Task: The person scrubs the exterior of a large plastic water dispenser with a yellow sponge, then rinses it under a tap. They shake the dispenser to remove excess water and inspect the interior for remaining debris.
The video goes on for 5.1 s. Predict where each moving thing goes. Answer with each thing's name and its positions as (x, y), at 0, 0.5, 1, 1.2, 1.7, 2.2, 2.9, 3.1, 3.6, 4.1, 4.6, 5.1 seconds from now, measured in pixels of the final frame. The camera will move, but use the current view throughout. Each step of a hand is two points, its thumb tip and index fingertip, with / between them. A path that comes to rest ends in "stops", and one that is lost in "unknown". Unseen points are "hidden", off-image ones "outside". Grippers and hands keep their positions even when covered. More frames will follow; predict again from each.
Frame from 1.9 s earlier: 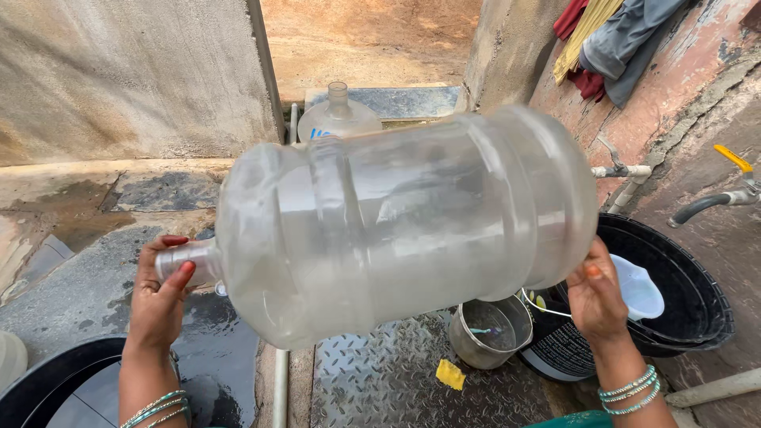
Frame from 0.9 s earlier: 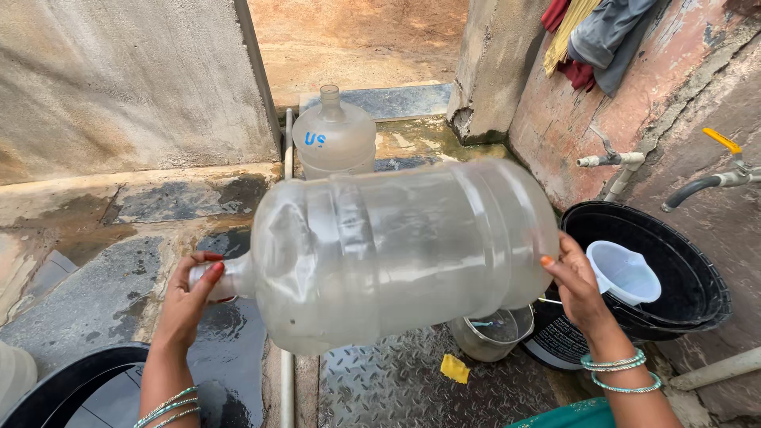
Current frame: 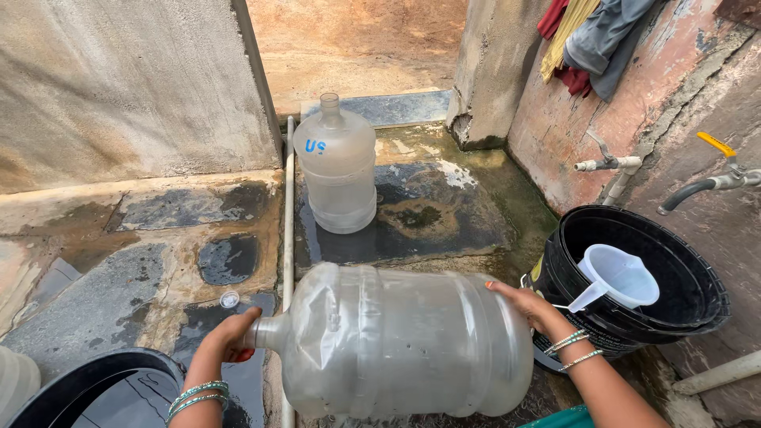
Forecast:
large clear plastic water jug: (401, 341) (425, 239) (400, 347) (402, 259) (425, 237) (402, 290) (406, 283) (407, 344) (431, 256) (403, 346) (445, 247) (405, 333)
left hand: (263, 303)/(258, 331) (193, 266)/(194, 264) (259, 308)/(258, 334) (222, 274)/(225, 266) (228, 259)/(230, 263) (243, 278)/(243, 291) (239, 275)/(258, 308) (270, 303)/(263, 338) (179, 264)/(185, 273) (267, 304)/(258, 339) (204, 269)/(200, 266) (260, 296)/(258, 338)
right hand: (491, 284)/(494, 294) (601, 249)/(566, 218) (487, 283)/(493, 303) (539, 268)/(536, 240) (598, 253)/(561, 232) (518, 265)/(515, 262) (540, 254)/(525, 251) (493, 287)/(493, 299) (596, 254)/(562, 227) (495, 285)/(495, 285) (635, 260)/(594, 226) (506, 286)/(503, 297)

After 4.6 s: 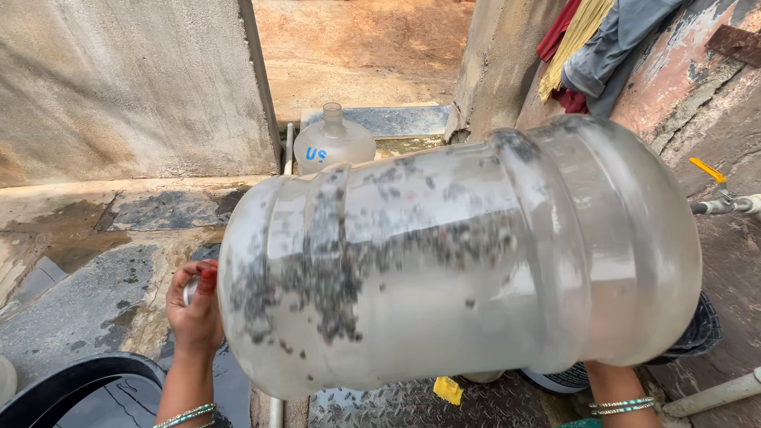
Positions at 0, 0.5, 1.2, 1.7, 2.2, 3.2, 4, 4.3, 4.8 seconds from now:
large clear plastic water jug: (449, 262) (402, 348) (423, 274) (401, 359) (441, 271) (427, 266) (411, 242) (439, 273) (392, 345)
left hand: (208, 275)/(204, 271) (258, 305)/(253, 348) (194, 278)/(197, 280) (258, 307)/(256, 337) (206, 279)/(206, 278) (205, 272)/(205, 273) (218, 272)/(215, 260) (198, 277)/(205, 281) (254, 295)/(246, 335)
right hand: (634, 280)/(593, 246) (505, 303)/(501, 314) (594, 286)/(564, 259) (491, 304)/(497, 315) (609, 273)/(571, 248) (602, 277)/(567, 251) (563, 284)/(563, 241) (603, 286)/(578, 258) (489, 292)/(487, 292)

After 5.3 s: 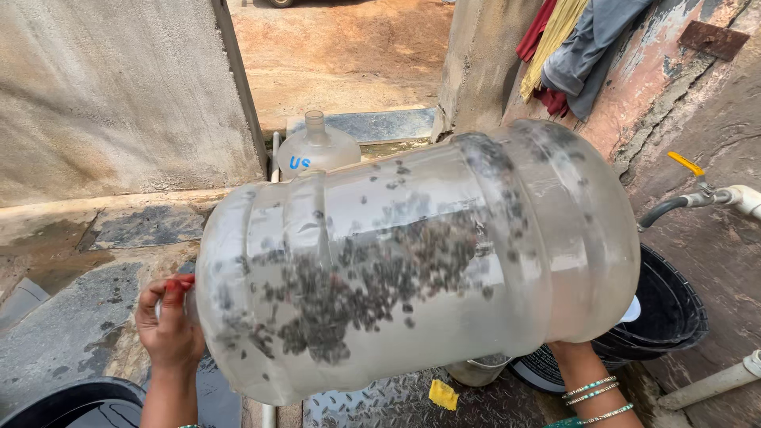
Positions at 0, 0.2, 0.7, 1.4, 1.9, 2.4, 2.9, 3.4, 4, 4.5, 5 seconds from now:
large clear plastic water jug: (414, 262) (391, 263) (376, 310) (375, 321) (380, 237) (386, 290) (399, 262) (392, 271) (402, 214) (384, 279) (380, 243)
left hand: (172, 287)/(176, 290) (187, 280)/(194, 283) (213, 300)/(208, 306) (205, 300)/(209, 317) (161, 306)/(150, 287) (207, 297)/(218, 318) (212, 306)/(214, 291) (211, 295)/(221, 308) (195, 278)/(196, 271) (206, 282)/(222, 301) (181, 291)/(179, 282)
right hand: (581, 263)/(546, 239) (557, 260)/(529, 245) (494, 280)/(492, 282) (488, 285)/(484, 287) (564, 271)/(533, 241) (526, 258)/(495, 266) (546, 288)/(539, 250) (555, 266)/(525, 249) (570, 265)/(555, 222) (524, 248)/(499, 243) (529, 299)/(523, 253)

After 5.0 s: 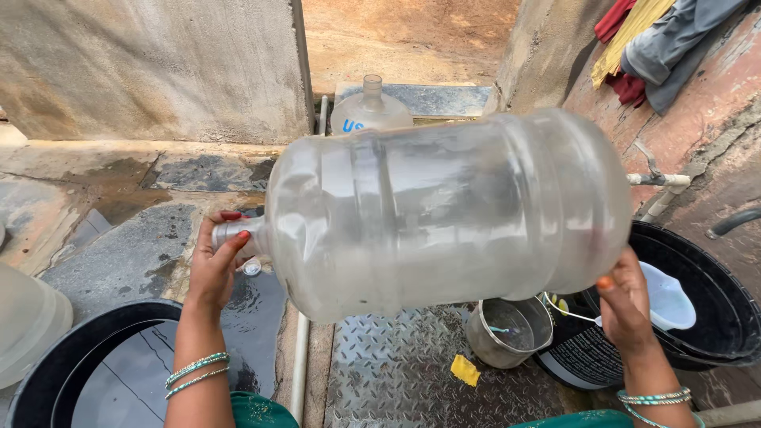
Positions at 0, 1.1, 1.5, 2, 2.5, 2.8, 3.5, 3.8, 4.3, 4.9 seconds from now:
large clear plastic water jug: (440, 214) (378, 320) (385, 299) (318, 237) (366, 254) (365, 301) (416, 231) (398, 301) (396, 258) (435, 191)
left hand: (242, 234)/(239, 226) (422, 266)/(405, 237) (436, 266)/(418, 218) (154, 223)/(147, 223) (248, 250)/(232, 215) (289, 254)/(258, 247) (319, 224)/(277, 196) (308, 252)/(281, 264) (284, 229)/(284, 245) (286, 252)/(256, 191)
right hand: (595, 292)/(591, 244) (469, 303)/(467, 286) (405, 283)/(426, 239) (308, 205)/(333, 152) (511, 262)/(493, 277) (504, 293)/(495, 319) (565, 248)/(539, 260) (548, 258)/(536, 282) (560, 231)/(552, 238) (628, 230)/(606, 220)

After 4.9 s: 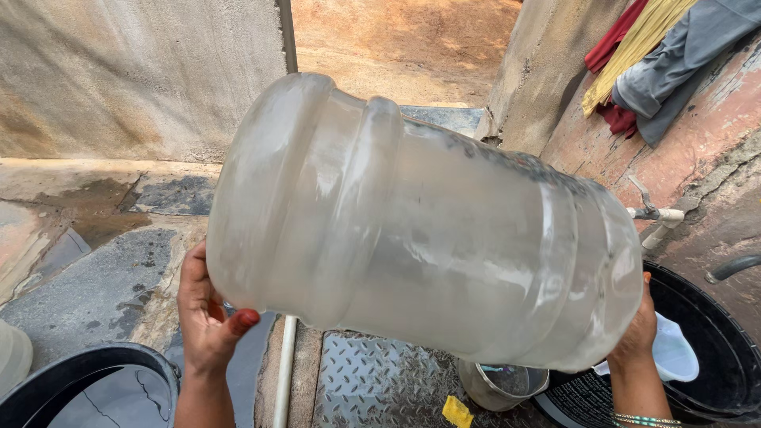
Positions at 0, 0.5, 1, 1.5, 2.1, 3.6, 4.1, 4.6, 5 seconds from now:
large clear plastic water jug: (428, 232) (399, 332) (427, 250) (389, 354) (418, 255) (382, 323) (423, 272) (426, 262) (412, 270)
left hand: (259, 313)/(229, 238) (311, 289)/(282, 298) (251, 332)/(215, 247) (305, 299)/(271, 318) (277, 348)/(218, 264) (266, 301)/(256, 291) (304, 336)/(258, 266) (225, 327)/(230, 253) (305, 320)/(268, 265)
right hand: (632, 271)/(609, 259) (548, 299)/(539, 321) (671, 285)/(630, 262) (526, 309)/(517, 334) (612, 281)/(589, 262) (549, 290)/(535, 300) (611, 283)/(589, 276) (663, 277)/(648, 282) (590, 281)/(565, 280)

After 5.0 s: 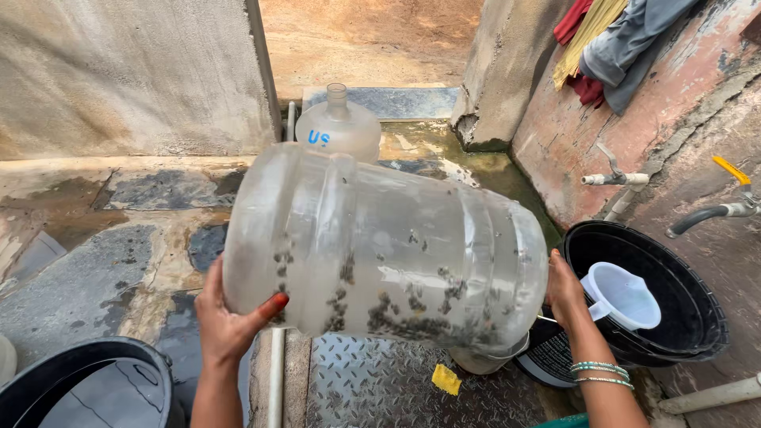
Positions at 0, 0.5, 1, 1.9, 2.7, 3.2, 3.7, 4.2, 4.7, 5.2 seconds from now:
large clear plastic water jug: (389, 250) (391, 250) (365, 229) (372, 207) (410, 219) (383, 295) (371, 298) (377, 302) (395, 225) (385, 218)
left hand: (284, 299)/(245, 251) (245, 268)/(245, 237) (243, 247)/(214, 213) (245, 283)/(199, 220) (261, 339)/(192, 252) (294, 267)/(275, 275) (289, 266)/(266, 277) (270, 285)/(274, 296) (259, 252)/(243, 221) (240, 252)/(222, 224)
right hand: (558, 250)/(537, 252) (571, 236)/(552, 240) (544, 215)/(524, 219) (554, 218)/(537, 210) (620, 216)/(588, 209) (524, 261)/(517, 278) (507, 266)/(507, 281) (553, 232)/(506, 259) (579, 230)/(562, 230) (577, 227)/(548, 235)

